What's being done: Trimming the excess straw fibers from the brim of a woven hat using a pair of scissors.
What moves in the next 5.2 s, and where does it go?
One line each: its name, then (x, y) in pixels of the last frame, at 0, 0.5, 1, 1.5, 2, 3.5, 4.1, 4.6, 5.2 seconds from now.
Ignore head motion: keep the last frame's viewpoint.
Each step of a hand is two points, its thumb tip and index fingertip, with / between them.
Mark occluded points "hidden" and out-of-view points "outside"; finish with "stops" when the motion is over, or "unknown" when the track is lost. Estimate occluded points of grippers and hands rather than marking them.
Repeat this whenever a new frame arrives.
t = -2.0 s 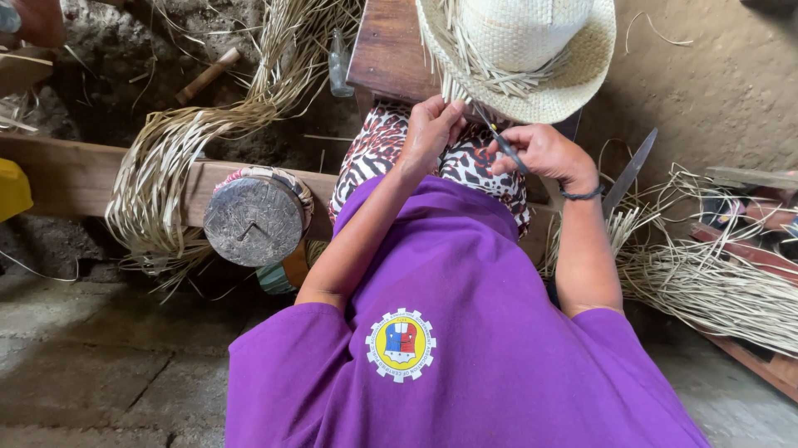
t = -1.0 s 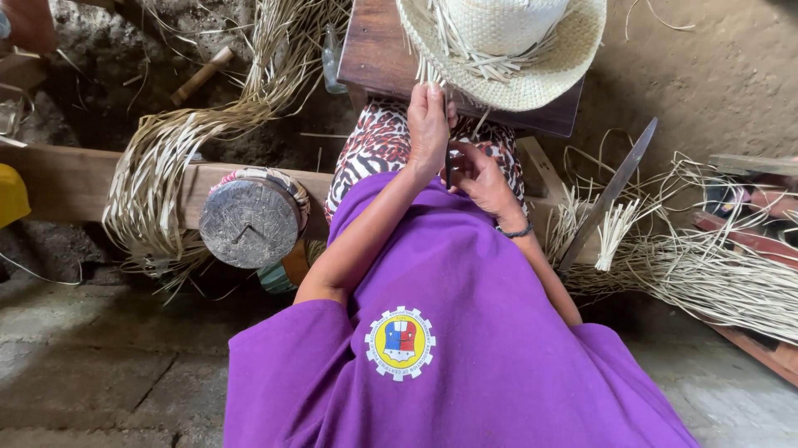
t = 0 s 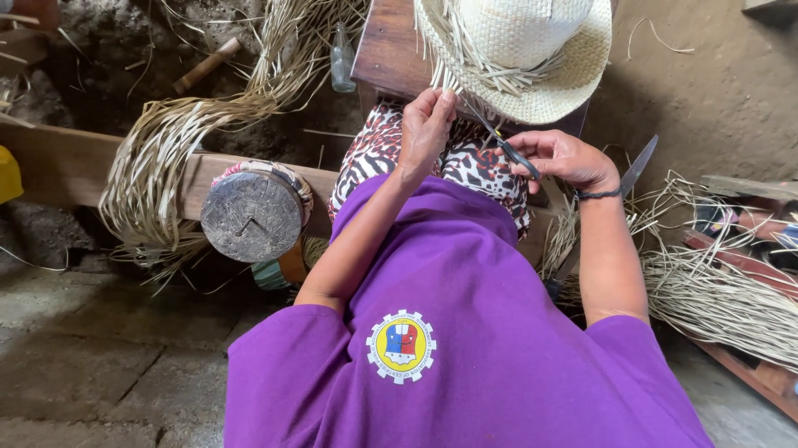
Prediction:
black-handled scissors: (501, 139) (498, 128) (496, 131) (497, 131) (496, 128) stops
left hand: (449, 91)/(459, 102) (456, 98)/(464, 108) (462, 101)/(469, 111) (460, 100)/(468, 110) (461, 101)/(469, 111) (461, 101)/(468, 112) (461, 103)/(466, 114) (453, 101)/(460, 114) (449, 97)/(458, 109)
right hand: (517, 170)/(501, 150) (511, 155)/(495, 140) (504, 159)/(491, 141) (506, 161)/(493, 147) (504, 158)/(493, 145) (495, 154)/(488, 137) stops

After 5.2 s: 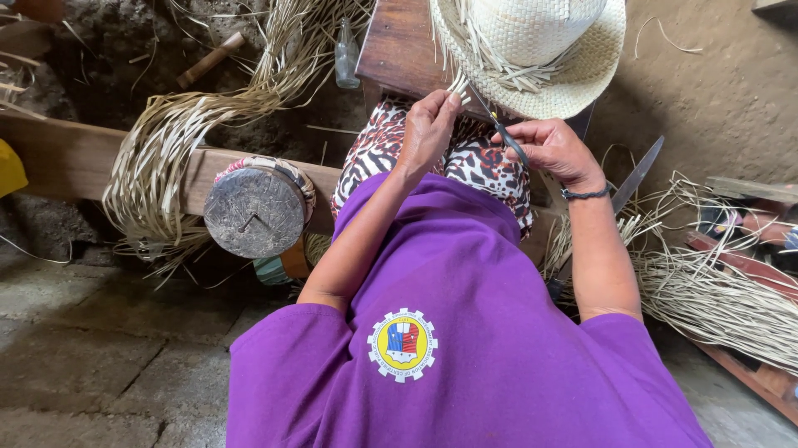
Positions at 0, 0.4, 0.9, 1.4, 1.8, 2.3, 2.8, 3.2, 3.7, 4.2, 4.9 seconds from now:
woven straw hat: (527, 41) (528, 41) (530, 38) (534, 37) stops
black-handled scissors: (497, 124) (496, 126) (493, 130) (501, 126) (510, 125) (520, 125) (517, 115) (516, 110) (513, 113) (511, 109) (506, 108)
left hand: (455, 95)/(463, 108) (451, 94)/(460, 106) (493, 55)/(486, 64) (452, 98)/(461, 83) (469, 80)/(467, 78) (474, 74)/(473, 81) (477, 80)/(475, 84) (481, 83)/(480, 89) (482, 90)/(482, 94) (483, 94)/(479, 101) (480, 102)/(483, 102)
right hand: (500, 155)/(493, 135) (498, 157)/(492, 135) (498, 154)/(491, 138) (507, 153)/(497, 134) (516, 153)/(508, 132) (529, 155)/(515, 136) (524, 143)/(511, 125) (525, 136)/(511, 123) (522, 142)/(512, 124) (518, 135)/(509, 122) (516, 135)/(506, 122)

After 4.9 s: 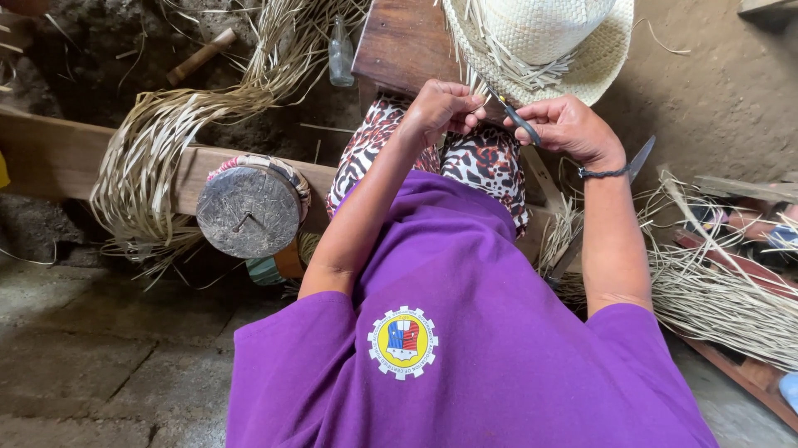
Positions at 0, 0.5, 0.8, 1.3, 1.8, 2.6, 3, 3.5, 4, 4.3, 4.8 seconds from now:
woven straw hat: (540, 36) (540, 38) (548, 33) (556, 31) (551, 34) (551, 33) (545, 29) (539, 22) (524, 27) stops
black-handled scissors: (507, 108) (506, 109) (507, 107) (506, 112) (507, 112) (513, 138) (549, 104) (553, 67) (546, 107) (529, 142) (529, 129)
left hand: (481, 103)/(483, 102) (482, 103)/(483, 104) (479, 94)/(482, 98) (513, 37)/(512, 23) (483, 74)/(480, 90) (498, 25)/(494, 49) (454, 70)/(460, 83) (506, 110)/(514, 82) (493, 98)/(490, 107) (477, 93)/(474, 109) (469, 89)/(471, 110)
right hand: (517, 136)/(506, 123) (516, 137)/(507, 119) (512, 133)/(505, 119) (510, 136)/(503, 120) (512, 138)/(503, 123) (516, 163)/(511, 139) (533, 111)/(548, 96) (521, 88)/(546, 77) (531, 126)/(535, 97) (538, 174)/(537, 149) (538, 163)/(535, 142)

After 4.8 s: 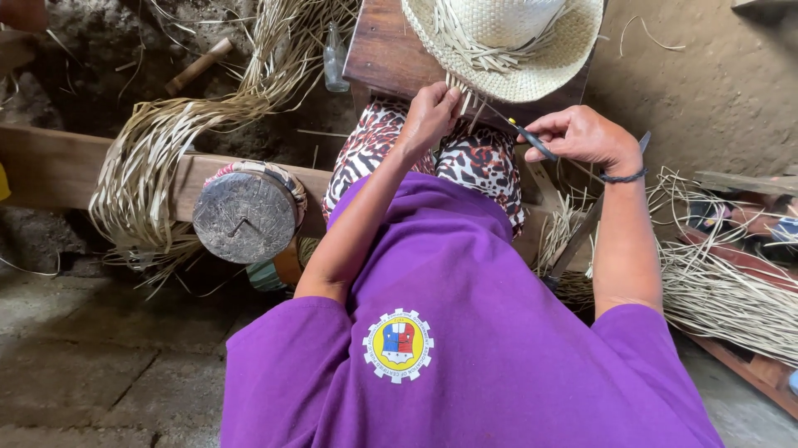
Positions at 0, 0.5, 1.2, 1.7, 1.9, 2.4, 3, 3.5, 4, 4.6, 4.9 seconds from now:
black-handled scissors: (517, 127) (511, 118) (511, 110) (504, 108) (502, 108) (501, 111) (526, 119) (538, 87) (529, 85) (510, 99) (509, 139)
left hand: (457, 89)/(460, 110) (460, 89)/(467, 105) (463, 87)/(466, 106) (466, 92)/(466, 110) (466, 92)/(466, 110) (467, 94)/(467, 111) (452, 44)/(468, 41) (448, 63)/(454, 82) (451, 57)/(460, 60) (462, 102)/(460, 105) (457, 103)/(456, 103)
right hand: (528, 160)/(525, 140) (516, 152)/(513, 129) (521, 141)/(512, 119) (514, 138)/(504, 117) (512, 139)/(502, 121) (510, 139)/(501, 123) (533, 151)/(525, 134) (529, 98)/(544, 76) (520, 91)/(533, 77) (498, 117)/(516, 98) (508, 169)/(510, 142)

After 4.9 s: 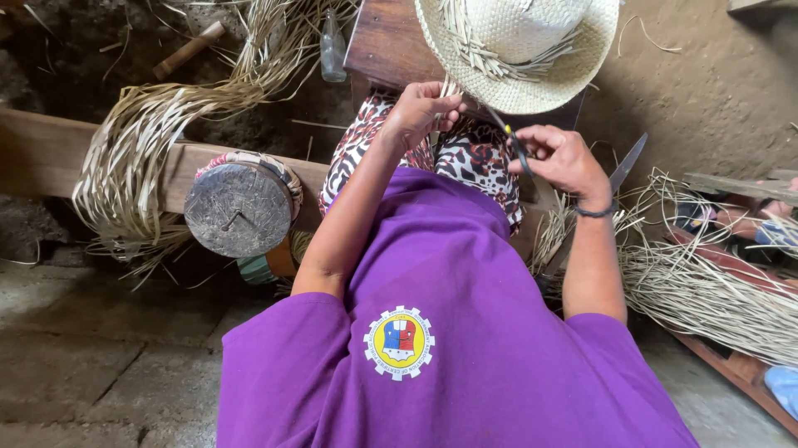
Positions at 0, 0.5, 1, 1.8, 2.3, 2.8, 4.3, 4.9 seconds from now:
woven straw hat: (516, 36) (515, 36) (519, 39) (519, 39) (519, 37) (519, 33) (541, 47) (540, 49)
black-handled scissors: (512, 137) (508, 136) (505, 124) (503, 120) (500, 118) (504, 131) (526, 95) (527, 107)
left hand: (461, 99)/(460, 99) (456, 93)/(447, 106) (466, 95)/(452, 107) (468, 98)/(468, 102) (471, 99)/(471, 104) (454, 76)/(451, 96) (461, 94)/(461, 62) (474, 103)/(466, 108)
right hand: (511, 168)/(513, 140) (516, 167)/(508, 145) (512, 156)/(504, 134) (504, 153)/(503, 132) (501, 152)/(498, 128) (511, 160)/(504, 141) (510, 113)/(527, 92) (511, 122)/(530, 98)

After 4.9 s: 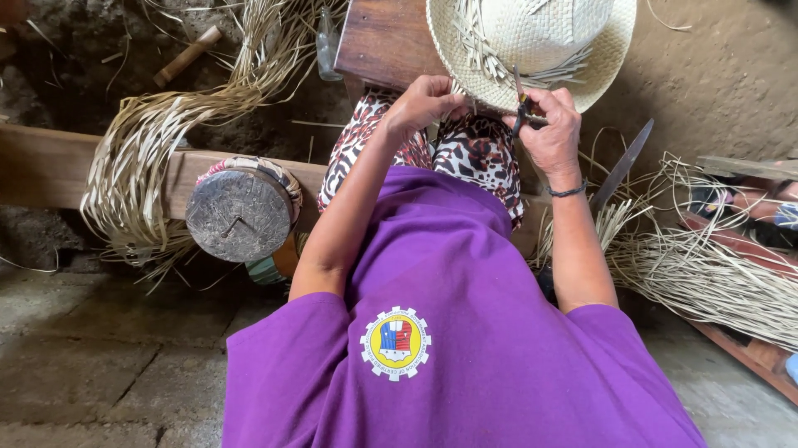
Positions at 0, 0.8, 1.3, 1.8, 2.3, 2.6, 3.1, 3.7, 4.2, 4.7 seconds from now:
black-handled scissors: (521, 102) (490, 135) (484, 123) (483, 121) (482, 119) (479, 121) (484, 147) (526, 111) (545, 104) (508, 141)
left hand: (466, 100)/(458, 106) (450, 96)/(451, 112) (453, 94)/(449, 112) (453, 95)/(451, 113) (452, 92)/(451, 110) (451, 96)/(449, 113) (457, 56)/(458, 58) (446, 104)/(447, 90) (478, 100)/(475, 102) (451, 90)/(455, 108)
right hand: (506, 118)/(523, 93) (492, 164)/(485, 153) (483, 152)/(478, 144) (483, 151)/(479, 141) (477, 150)/(476, 138) (480, 148)/(475, 142) (485, 175)/(483, 166) (518, 122)/(530, 105) (518, 116)/(535, 107) (505, 182)/(509, 154)

